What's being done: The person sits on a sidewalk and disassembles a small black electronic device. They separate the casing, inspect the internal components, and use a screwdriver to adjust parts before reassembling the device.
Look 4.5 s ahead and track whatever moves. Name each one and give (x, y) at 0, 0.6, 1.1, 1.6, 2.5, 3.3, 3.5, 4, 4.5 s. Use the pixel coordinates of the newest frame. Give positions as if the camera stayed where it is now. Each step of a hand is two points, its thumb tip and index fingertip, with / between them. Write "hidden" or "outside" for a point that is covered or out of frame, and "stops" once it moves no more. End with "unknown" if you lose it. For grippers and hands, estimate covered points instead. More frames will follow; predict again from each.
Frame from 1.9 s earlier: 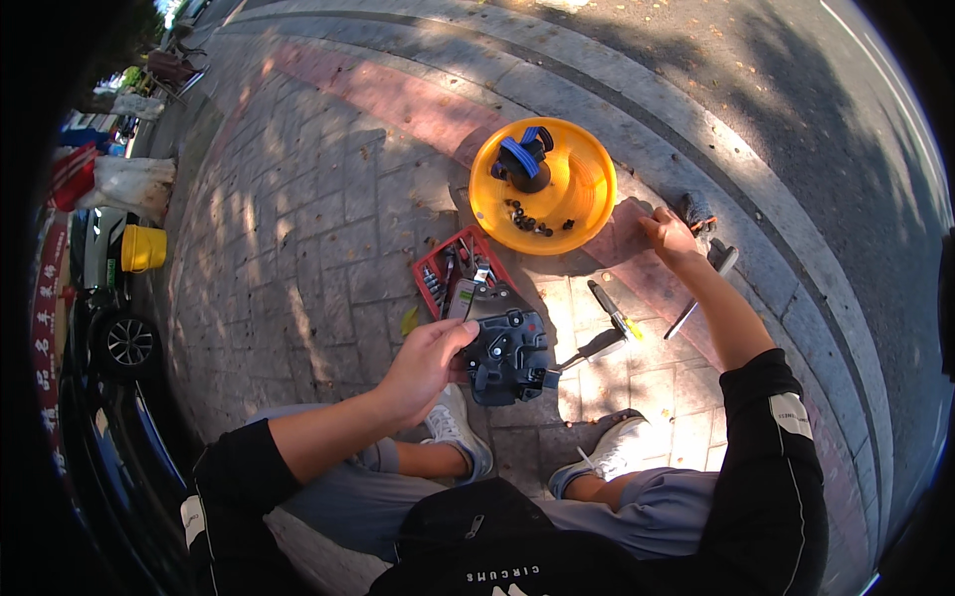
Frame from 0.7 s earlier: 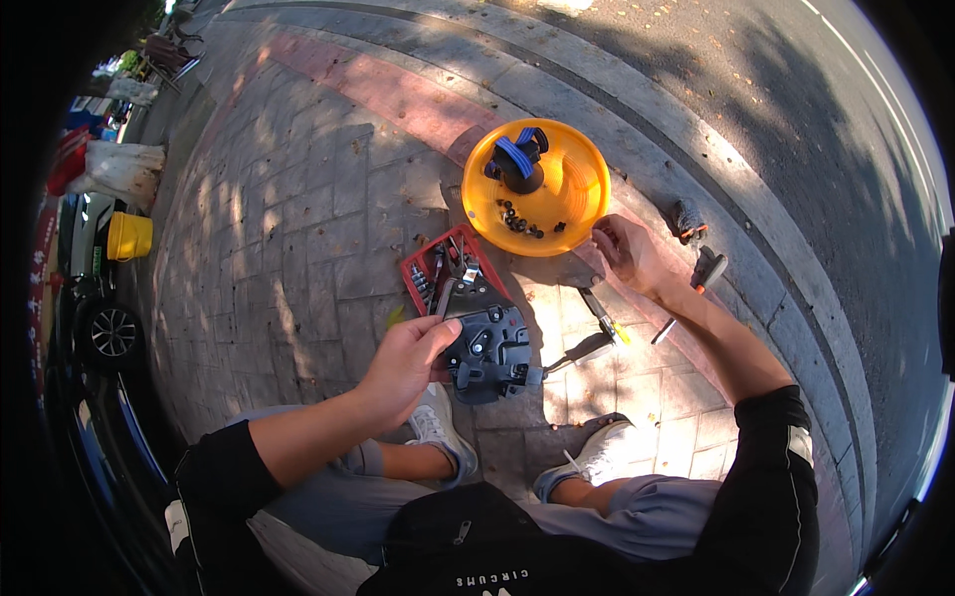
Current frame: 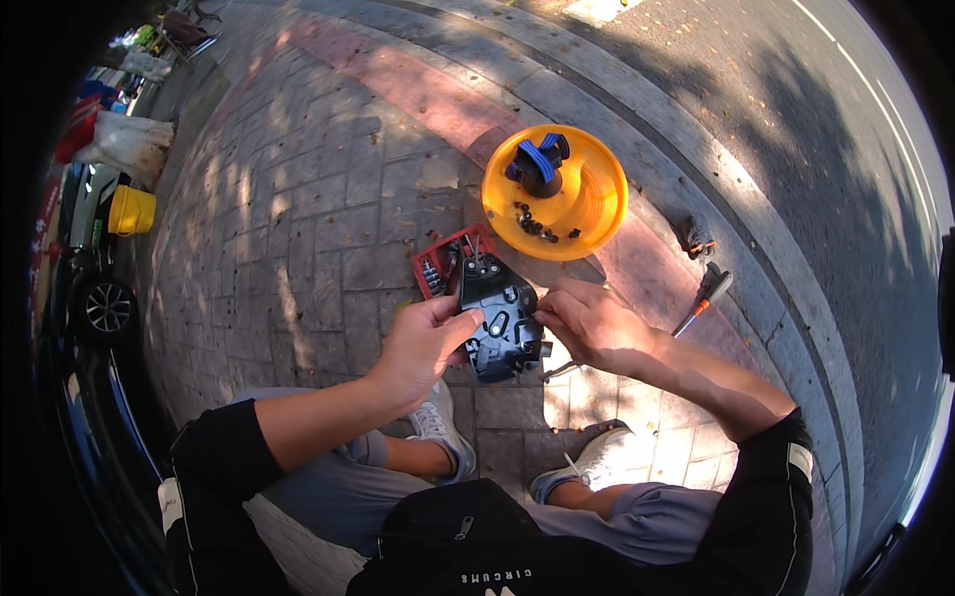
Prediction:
black latch-like device: (498, 323) (495, 322) (493, 329) (491, 333) (492, 336) (495, 339) (494, 339) (495, 343) (495, 347)
left hand: (474, 314)/(486, 312) (481, 319)/(489, 315) (482, 320)/(489, 320) (484, 326)/(488, 326) (485, 330)/(490, 333) (488, 332)/(493, 335) (486, 332)/(491, 334) (490, 332)/(494, 336) (489, 340)/(493, 343)
right hand: (541, 322)/(550, 313) (535, 325)/(545, 318) (531, 336)/(543, 326) (526, 335)/(535, 327) (527, 340)/(538, 332) (530, 342)/(539, 334) (529, 341)/(540, 332) (529, 344)/(538, 335) (528, 350)/(537, 343)

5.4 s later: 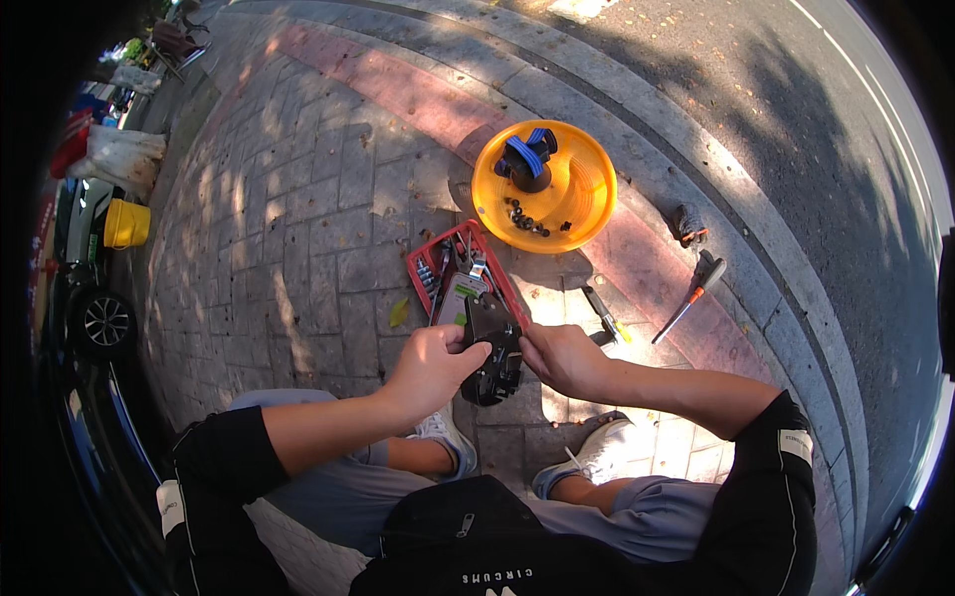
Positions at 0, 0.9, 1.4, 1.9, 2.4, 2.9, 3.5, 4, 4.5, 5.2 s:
black latch-like device: (491, 347) (466, 295) (462, 283) (462, 276) (446, 277) (453, 281) (439, 278) (403, 242) (399, 236) (375, 201)
screwdriver with gray and orange handle: (697, 294) (697, 294) (697, 294) (694, 261) (684, 197) (674, 199) (614, 229) (573, 219) (556, 233) (545, 220)
left hand: (487, 346)/(488, 348) (449, 271)/(487, 268) (435, 251)/(490, 244) (439, 243)/(496, 238) (427, 249)/(460, 244) (437, 255)/(471, 253) (434, 260)/(449, 254) (407, 237)/(420, 234) (400, 235)/(410, 231) (383, 218)/(386, 200)
right hand: (524, 352)/(525, 339) (504, 285)/(512, 311) (710, 245)/(732, 245) (695, 228)/(710, 212) (745, 204)/(792, 133) (737, 201)/(778, 139) (662, 238)/(687, 193) (644, 210)/(635, 177) (613, 237)/(602, 214) (622, 206)/(596, 218)

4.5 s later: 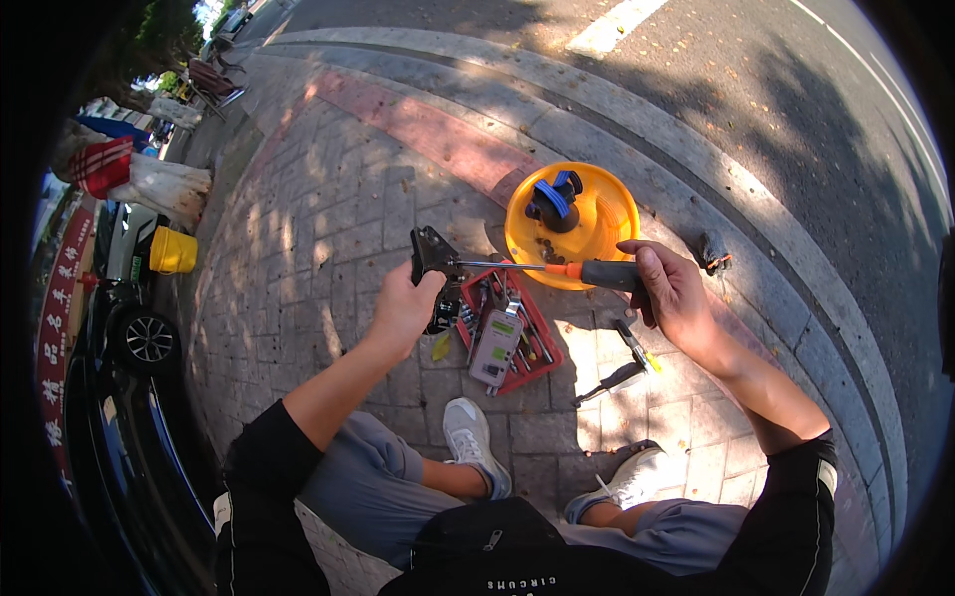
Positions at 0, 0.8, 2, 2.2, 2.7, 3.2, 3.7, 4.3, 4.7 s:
black latch-like device: (437, 276) (414, 246) (412, 235) (405, 227) (407, 225) (398, 216) (405, 218) stops
left hand: (438, 275)/(447, 272) (421, 260)/(424, 244) (419, 259)/(418, 244) (413, 252)/(414, 236) (413, 254)/(410, 231) (405, 248)/(402, 229) (410, 248)/(406, 228) (409, 244)/(405, 224) (415, 246)/(410, 221)
right hand: (627, 270)/(618, 249) (635, 240)/(613, 254) (626, 269)/(601, 260) (636, 266)/(617, 248) (632, 272)/(608, 281) (630, 281)/(605, 274) (627, 278)/(610, 265) (606, 309)/(612, 265) (604, 315)/(598, 275)

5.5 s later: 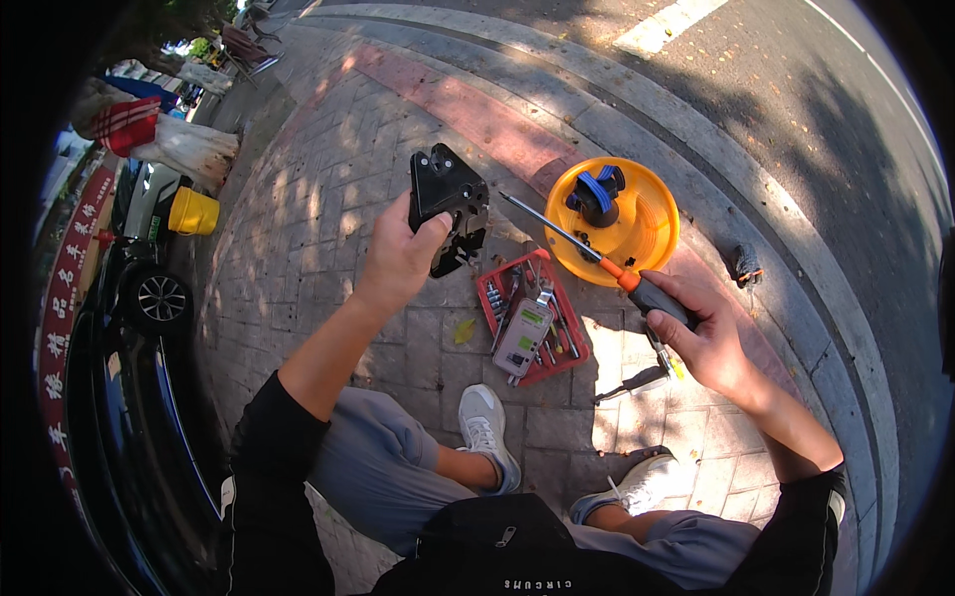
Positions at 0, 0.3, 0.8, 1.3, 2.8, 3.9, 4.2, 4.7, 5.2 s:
screwdriver with gray and orange handle: (621, 274) (636, 251) (626, 271) (624, 270) (621, 268) (608, 253) stops
right hand: (649, 316)/(642, 279) (666, 312)/(673, 264) (663, 320)/(663, 276) (661, 318)/(663, 273) (659, 313)/(658, 275) (685, 257)/(656, 259) (688, 257)/(650, 259) (674, 261)/(641, 269) (683, 256)/(651, 258)

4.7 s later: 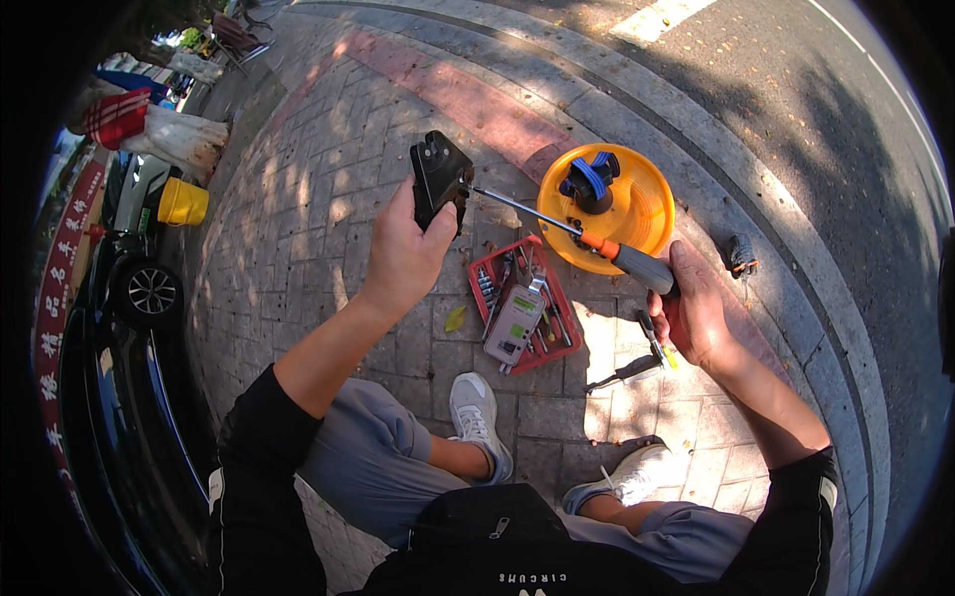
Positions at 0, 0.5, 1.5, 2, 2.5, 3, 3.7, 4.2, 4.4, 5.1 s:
screwdriver with gray and orange handle: (601, 246) (600, 241) (595, 244) (597, 250) (605, 248) (611, 267) (616, 263) (617, 268) (622, 274) (617, 253)
right hand: (670, 250)/(636, 257) (680, 245)/(647, 246) (664, 252)/(637, 262) (661, 275)/(643, 263) (661, 271)/(646, 264) (663, 274)/(639, 287) (653, 296)/(640, 267) (651, 297)/(635, 278) (665, 273)/(629, 278) (651, 300)/(652, 244)

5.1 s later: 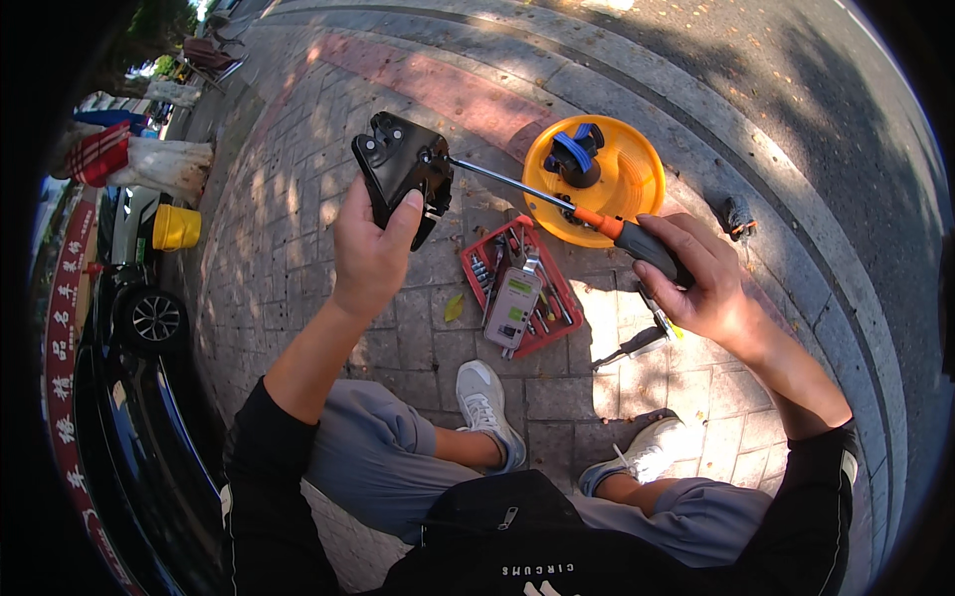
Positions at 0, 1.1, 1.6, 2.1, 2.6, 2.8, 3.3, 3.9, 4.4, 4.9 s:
black latch-like device: (404, 173) (427, 191) (434, 189) (438, 187) (440, 187) (445, 190) (465, 191) (465, 193) (448, 193) (428, 184)
screwdriver with gray and orange handle: (603, 223) (607, 178) (616, 171) (619, 175) (627, 191) (624, 196) (629, 205) (608, 223) (579, 244) (573, 221)
left hand: (413, 194)/(409, 164) (400, 172)/(419, 156) (418, 191)/(431, 153) (423, 195)/(435, 152) (439, 209)/(438, 156) (439, 210)/(440, 161) (454, 221)/(437, 159) (458, 222)/(441, 162) (441, 219)/(422, 166) (427, 212)/(400, 156)
right hand: (644, 270)/(638, 211) (664, 236)/(676, 183) (678, 224)/(692, 171) (681, 226)/(693, 173) (720, 213)/(725, 168) (712, 214)/(720, 173) (713, 222)/(721, 179) (683, 257)/(707, 206) (652, 268)/(652, 230) (657, 205)/(638, 190)

